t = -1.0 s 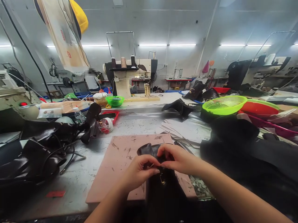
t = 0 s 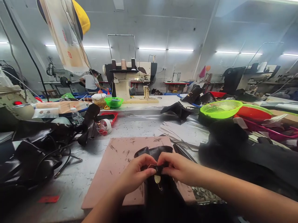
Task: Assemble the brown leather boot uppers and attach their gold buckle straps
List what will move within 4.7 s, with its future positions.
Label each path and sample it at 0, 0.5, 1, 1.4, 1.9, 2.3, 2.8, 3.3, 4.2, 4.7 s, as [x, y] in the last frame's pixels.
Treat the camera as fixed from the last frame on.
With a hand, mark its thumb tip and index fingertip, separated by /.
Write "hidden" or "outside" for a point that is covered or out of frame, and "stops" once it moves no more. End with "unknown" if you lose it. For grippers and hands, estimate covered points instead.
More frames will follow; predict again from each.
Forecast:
gold buckle strap: [157, 171] [158, 172] [156, 172] [157, 169] [159, 164] [158, 163] [159, 163] [158, 163] [155, 166] [154, 167]
left hand: [156, 170]/[156, 167] [156, 171]/[154, 167] [158, 170]/[151, 166] [154, 172]/[153, 166] [155, 164]/[159, 158] [154, 163]/[159, 157] [153, 160]/[159, 163] [151, 163]/[157, 170] [152, 170]/[154, 175] [152, 174]/[153, 181]
right hand: [162, 172]/[159, 169] [157, 169]/[161, 165] [161, 172]/[159, 166] [159, 169]/[160, 163] [166, 163]/[158, 160] [163, 159]/[160, 155] [159, 159]/[159, 153] [164, 162]/[158, 161] [157, 166]/[156, 161] [155, 165]/[154, 159]

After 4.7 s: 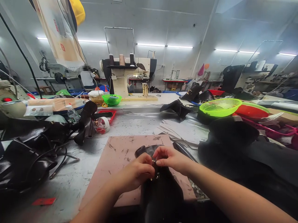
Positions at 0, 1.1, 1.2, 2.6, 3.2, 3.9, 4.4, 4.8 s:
brown leather boot upper: [160, 183] [160, 184] [159, 185] [151, 166] [162, 171] [160, 169] stops
gold buckle strap: [156, 167] [154, 169] [154, 170] [137, 166] [144, 166] stops
brown leather strip: hidden hidden hidden hidden [187, 154] [167, 186] [162, 183] [114, 187]
left hand: [153, 174]/[154, 182] [152, 175]/[155, 180] [152, 176]/[155, 182] [128, 197]/[138, 192] [145, 209]/[154, 183] [167, 187]/[161, 197] [162, 186]/[155, 196] [92, 196]/[89, 188]
right hand: [156, 165]/[154, 159] [156, 168]/[153, 161] [155, 169]/[154, 161] [166, 168]/[166, 171] [184, 150]/[184, 149] [171, 197]/[167, 200] [178, 200]/[181, 207] outside

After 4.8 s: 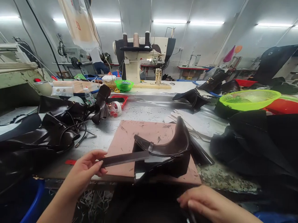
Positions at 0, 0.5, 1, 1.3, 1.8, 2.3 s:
gold buckle strap: [151, 147] hidden hidden hidden [150, 153] [152, 156]
brown leather strip: [126, 159] [144, 163] [142, 168] [144, 168] [148, 174] [157, 172]
left hand: [108, 162]/[105, 156] [137, 167]/[138, 161] [137, 176]/[142, 163] [142, 173]/[143, 164] [146, 182]/[143, 184] [153, 182]/[156, 179]
right hand: [189, 200]/[186, 206] [146, 172]/[149, 176] [147, 168]/[150, 174] [150, 169]/[152, 172] [155, 172]/[159, 175] [165, 171]/[168, 178]

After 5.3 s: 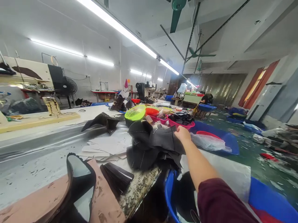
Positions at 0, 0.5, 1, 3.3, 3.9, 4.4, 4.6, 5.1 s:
brown leather boot upper: [70, 195] [70, 195] hidden hidden outside outside outside outside
black fabric boot lining: [164, 139] [136, 158] outside hidden outside outside outside outside
right hand: [175, 126]/[175, 126] [137, 164]/[137, 160] unknown

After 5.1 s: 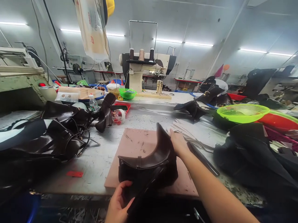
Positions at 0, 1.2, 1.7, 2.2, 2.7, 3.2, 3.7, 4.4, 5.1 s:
brown leather boot upper: [151, 165] [204, 166] [208, 166] [205, 166] [213, 176] [220, 176] [235, 182] [228, 184] [239, 202]
black fabric boot lining: [161, 173] [200, 132] [204, 132] [201, 132] [209, 140] [216, 138] [228, 139] [239, 152] [251, 176]
left hand: [139, 196]/[130, 182] [202, 162]/[209, 172] [206, 155]/[207, 164] [206, 168]/[201, 160] [204, 159]/[201, 158] [209, 160]/[206, 153] [221, 161]/[222, 166] [227, 169]/[230, 165] [243, 179]/[227, 173]
right hand: [167, 140]/[170, 128] [231, 189]/[235, 192] [228, 173]/[240, 179] [220, 162]/[234, 169] [228, 183]/[222, 176] [229, 166]/[215, 164] [251, 171]/[246, 165] [257, 189]/[265, 191] [281, 198]/[278, 198]

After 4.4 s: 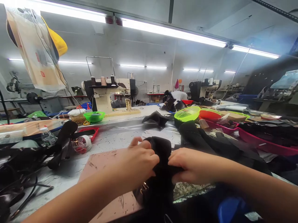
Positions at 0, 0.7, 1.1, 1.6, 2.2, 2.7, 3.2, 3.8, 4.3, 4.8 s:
brown leather boot upper: [154, 186] [150, 198] [149, 207] [153, 213] [147, 222] [136, 208] [137, 205] [142, 205] [146, 198] [130, 180]
black fabric boot lining: [161, 155] [160, 173] [162, 183] [163, 192] [164, 189] [153, 172] [153, 167] [155, 161] [158, 165] hidden
left hand: [155, 172]/[154, 168] [153, 178]/[144, 177] [154, 188]/[143, 188] [152, 200]/[148, 200] [153, 190]/[147, 190] [146, 170]/[147, 169] [145, 168]/[139, 165] [138, 179]/[134, 160] [135, 196]/[125, 214] [126, 140]/[122, 141]
right hand: [172, 181]/[176, 181] [178, 183]/[174, 184] [171, 199]/[167, 194] [175, 208]/[174, 205] [166, 198]/[169, 194] [156, 181]/[161, 183] [156, 176]/[164, 179] [153, 178]/[158, 180] [161, 199]/[166, 205] [143, 161]/[139, 156]

